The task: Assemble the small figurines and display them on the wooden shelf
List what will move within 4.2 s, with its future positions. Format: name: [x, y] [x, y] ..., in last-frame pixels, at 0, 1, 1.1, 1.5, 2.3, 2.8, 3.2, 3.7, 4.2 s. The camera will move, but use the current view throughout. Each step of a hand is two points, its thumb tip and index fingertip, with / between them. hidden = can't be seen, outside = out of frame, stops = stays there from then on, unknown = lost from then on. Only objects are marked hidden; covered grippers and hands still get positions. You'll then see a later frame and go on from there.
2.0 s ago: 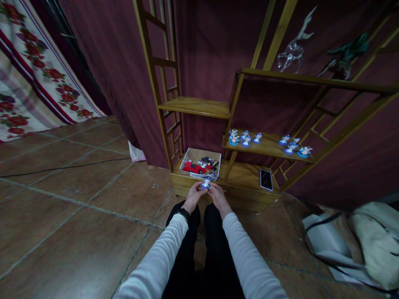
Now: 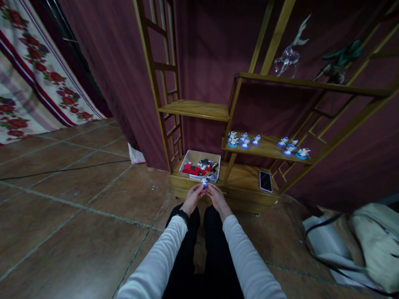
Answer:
left hand: [204, 186]/[204, 185] [206, 191]/[204, 185] [206, 191]/[204, 185] [207, 192]/[203, 187] [202, 188]/[202, 184] [200, 186]/[203, 184] [202, 187]/[204, 184] [206, 191]/[202, 184] [208, 194]/[204, 188]

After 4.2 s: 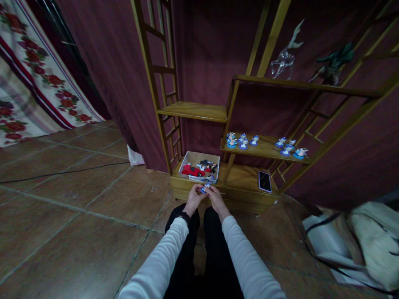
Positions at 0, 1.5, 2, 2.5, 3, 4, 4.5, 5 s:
small white and purple figurine on a round base: [205, 188] [206, 188] [206, 187] [205, 186] [205, 186] [207, 187] [209, 187] [220, 182]
right hand: [206, 189]/[205, 187] [207, 188]/[205, 187] [209, 186]/[206, 186] [207, 188]/[206, 186] [209, 188]/[208, 185] [209, 187]/[207, 184] [211, 187]/[209, 183] [223, 182]/[222, 177]

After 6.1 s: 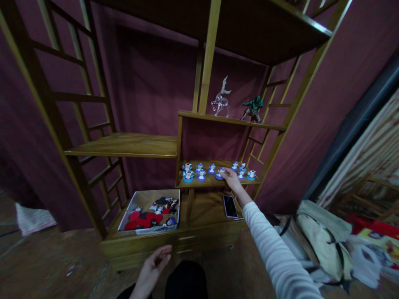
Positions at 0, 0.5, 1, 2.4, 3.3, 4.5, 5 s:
left hand: [171, 256]/[172, 249] [170, 256]/[171, 249] [167, 257]/[168, 251] [122, 213]/[121, 208] [126, 212]/[125, 208] [144, 213]/[145, 211] [150, 214]/[152, 212]
right hand: [221, 173]/[221, 169] [216, 178]/[216, 172] [221, 179]/[221, 172] [167, 208]/[164, 208] [159, 215]/[157, 211] [173, 212]/[170, 214] [172, 213]/[171, 214]

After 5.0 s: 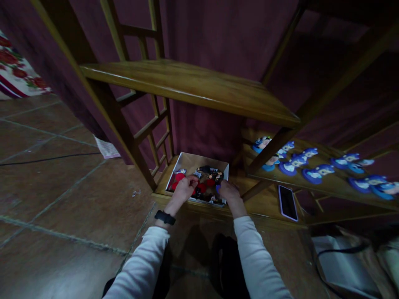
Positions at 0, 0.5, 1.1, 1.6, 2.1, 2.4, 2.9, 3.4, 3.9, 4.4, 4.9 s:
small white and purple figurine body: hidden hidden [213, 182] [214, 182] [211, 180] [212, 179] [210, 179] [211, 180] [209, 181] [205, 177] [200, 173]
round purple figurine base: [218, 189] [200, 181] [201, 181] [202, 182] [203, 181] [203, 180] [203, 180] [203, 181] [203, 183] [200, 180] [201, 180]
left hand: [198, 184]/[199, 182] [201, 184]/[201, 182] [202, 188]/[205, 186] [203, 184]/[204, 183] [206, 182]/[205, 182] [207, 182]/[206, 182] [206, 183]/[204, 182] [207, 184]/[205, 182] [204, 183]/[202, 183] [201, 179]/[199, 180] [198, 178]/[197, 176]
right hand: [219, 188]/[218, 188] [207, 179]/[206, 183] [212, 183]/[212, 178] [213, 186]/[213, 179] [210, 183]/[209, 175] [211, 181]/[209, 174] [211, 182]/[207, 175] [211, 182]/[208, 176] [210, 183]/[205, 176] [205, 181]/[203, 169] [206, 177]/[204, 175]

